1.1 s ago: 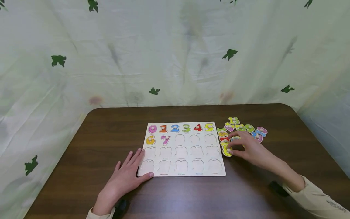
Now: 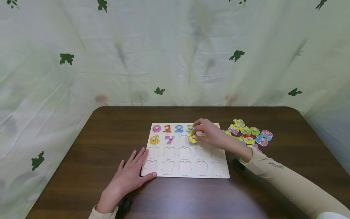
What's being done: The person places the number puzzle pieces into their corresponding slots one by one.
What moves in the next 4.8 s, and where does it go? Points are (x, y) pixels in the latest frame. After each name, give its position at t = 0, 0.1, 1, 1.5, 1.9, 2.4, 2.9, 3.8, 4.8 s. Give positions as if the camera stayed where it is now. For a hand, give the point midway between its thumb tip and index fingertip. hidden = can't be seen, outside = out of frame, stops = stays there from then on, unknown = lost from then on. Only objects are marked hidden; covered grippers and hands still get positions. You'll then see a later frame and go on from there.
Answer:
yellow number 8 puzzle piece: (193, 137) (191, 137) (184, 140) stops
right hand: (189, 138) (187, 138) (179, 139) (190, 131) (208, 126) (229, 130) (248, 130) (252, 130) (243, 128)

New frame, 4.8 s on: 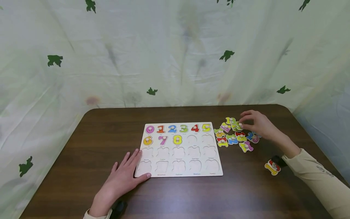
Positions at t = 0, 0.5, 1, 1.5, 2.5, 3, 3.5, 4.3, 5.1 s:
green number 9 puzzle piece: (240, 126) (219, 127) (199, 134) (192, 139) stops
right hand: (235, 126) (214, 129) (194, 134) (186, 140) (206, 127) (227, 125) (247, 127) (252, 132) (257, 131)

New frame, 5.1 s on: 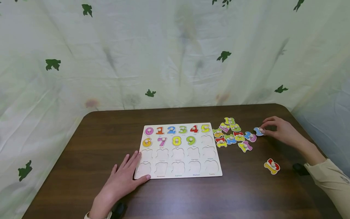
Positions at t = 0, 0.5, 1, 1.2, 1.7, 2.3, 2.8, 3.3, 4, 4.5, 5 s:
blue and pink number 10 puzzle piece: (260, 131) (249, 130) (231, 133) (224, 135) (211, 137) (206, 140) stops
right hand: (255, 131) (245, 132) (227, 135) (220, 136) (206, 139) (203, 141) (213, 131) (229, 126) (236, 134) (224, 141) (216, 143)

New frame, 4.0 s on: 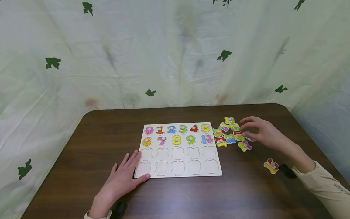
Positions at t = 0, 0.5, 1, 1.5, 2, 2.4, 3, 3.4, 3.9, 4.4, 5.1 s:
yellow and red number 11 puzzle piece: (221, 142) (221, 142) (220, 141) (222, 140) (210, 141) (188, 146) (162, 148) (152, 151) (146, 154) stops
right hand: (236, 134) (224, 140) (216, 142) (219, 142) (205, 143) (184, 148) (158, 148) (147, 151) (141, 154) (146, 147) (177, 131)

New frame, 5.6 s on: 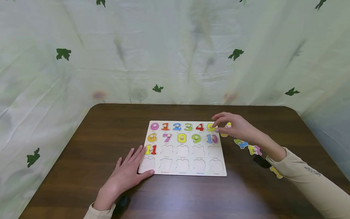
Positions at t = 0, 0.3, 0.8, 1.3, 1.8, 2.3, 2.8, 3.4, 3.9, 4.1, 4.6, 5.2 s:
green and blue number 12 puzzle piece: (241, 144) (241, 144) (241, 144) (241, 142) (235, 139) (213, 139) (191, 143) (172, 148) (167, 150) stops
right hand: (210, 130) (222, 132) (236, 139) (236, 141) (230, 138) (209, 138) (186, 142) (166, 147) (162, 149) (164, 146) (180, 134) (211, 128)

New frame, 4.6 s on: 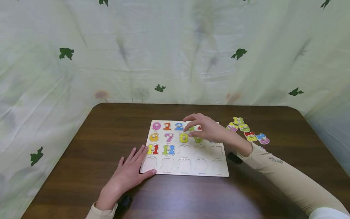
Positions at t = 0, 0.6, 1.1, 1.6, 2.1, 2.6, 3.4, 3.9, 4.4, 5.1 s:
yellow and green number 13 puzzle piece: (238, 121) (238, 121) (238, 121) (238, 121) (238, 121) (238, 121) (238, 121) (238, 121) (239, 119) (232, 127)
right hand: (182, 134) (213, 128) (235, 131) (256, 143) (265, 153) (259, 141) (239, 120) (234, 119) (235, 118) (227, 126)

